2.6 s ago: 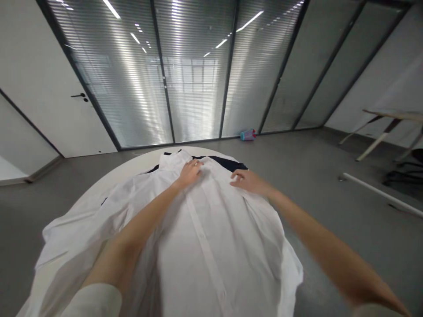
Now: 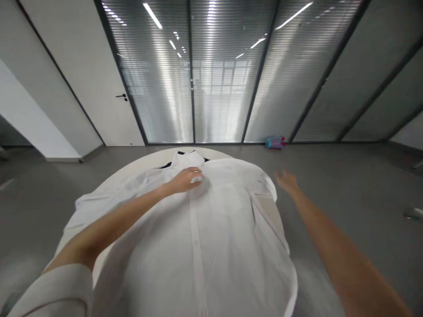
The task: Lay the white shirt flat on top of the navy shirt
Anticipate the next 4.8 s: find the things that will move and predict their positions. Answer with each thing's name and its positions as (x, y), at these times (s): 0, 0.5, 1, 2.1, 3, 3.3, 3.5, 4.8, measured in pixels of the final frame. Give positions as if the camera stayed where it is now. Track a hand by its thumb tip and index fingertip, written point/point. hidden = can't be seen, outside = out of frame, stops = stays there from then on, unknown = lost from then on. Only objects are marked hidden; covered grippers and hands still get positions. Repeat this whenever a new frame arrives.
white button-up shirt: (196, 229) (197, 235) (192, 237) (196, 227) (197, 227) (194, 226) (192, 223) (197, 222)
left hand: (200, 182)/(204, 180) (93, 220)/(96, 213) (45, 270)/(62, 254) (51, 216)/(56, 216) unknown
right hand: (274, 169)/(278, 168) (234, 180)/(236, 176) (146, 192)/(146, 188) (151, 196)/(152, 189) (151, 197)/(151, 190) (150, 196)/(150, 190) (178, 169)/(178, 164) (192, 164)/(197, 155)

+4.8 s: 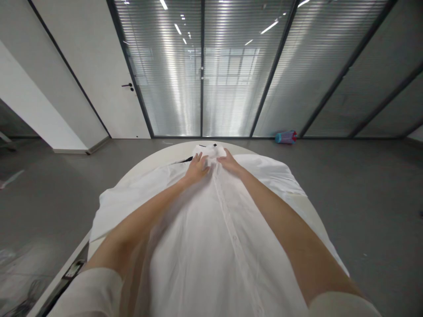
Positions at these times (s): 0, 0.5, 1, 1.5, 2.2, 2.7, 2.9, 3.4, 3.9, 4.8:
white button-up shirt: (225, 220) (228, 228) (218, 215) (219, 228) (216, 226) (214, 224) (212, 221) (209, 213) (209, 214) (211, 212)
left hand: (208, 168)/(207, 158) (179, 214)/(176, 195) (177, 200)/(177, 186) (180, 250)/(183, 226) (183, 243)/(186, 218) (202, 190)/(201, 180) (190, 165)/(186, 157) (180, 167)/(175, 160) (180, 167)/(174, 160) (168, 167)/(167, 161)
right hand: (216, 159)/(220, 149) (235, 212)/(235, 194) (229, 197)/(229, 187) (278, 240)/(273, 217) (273, 246)/(270, 220) (261, 208)/(261, 195) (251, 168)/(253, 162) (272, 158)/(272, 159) (264, 160)/(267, 155) unknown

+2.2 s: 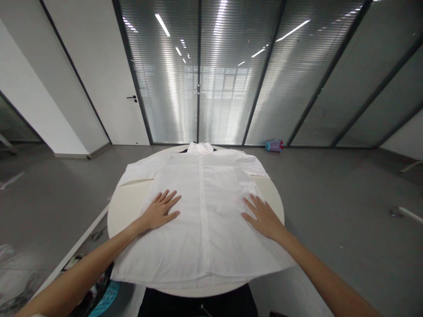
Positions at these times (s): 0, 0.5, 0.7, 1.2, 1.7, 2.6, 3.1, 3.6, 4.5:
left hand: (178, 213)/(181, 197) (194, 177)/(193, 171) (185, 161)/(182, 155) (177, 164)/(173, 158) (177, 164)/(172, 159) (168, 163)/(166, 160) (161, 160)/(158, 153) (164, 166)/(164, 161) (145, 168)/(143, 165)
right hand: (243, 215)/(244, 200) (235, 188)/(238, 182) (232, 163)/(235, 160) (251, 157)/(251, 158) (244, 158)/(247, 156) unknown

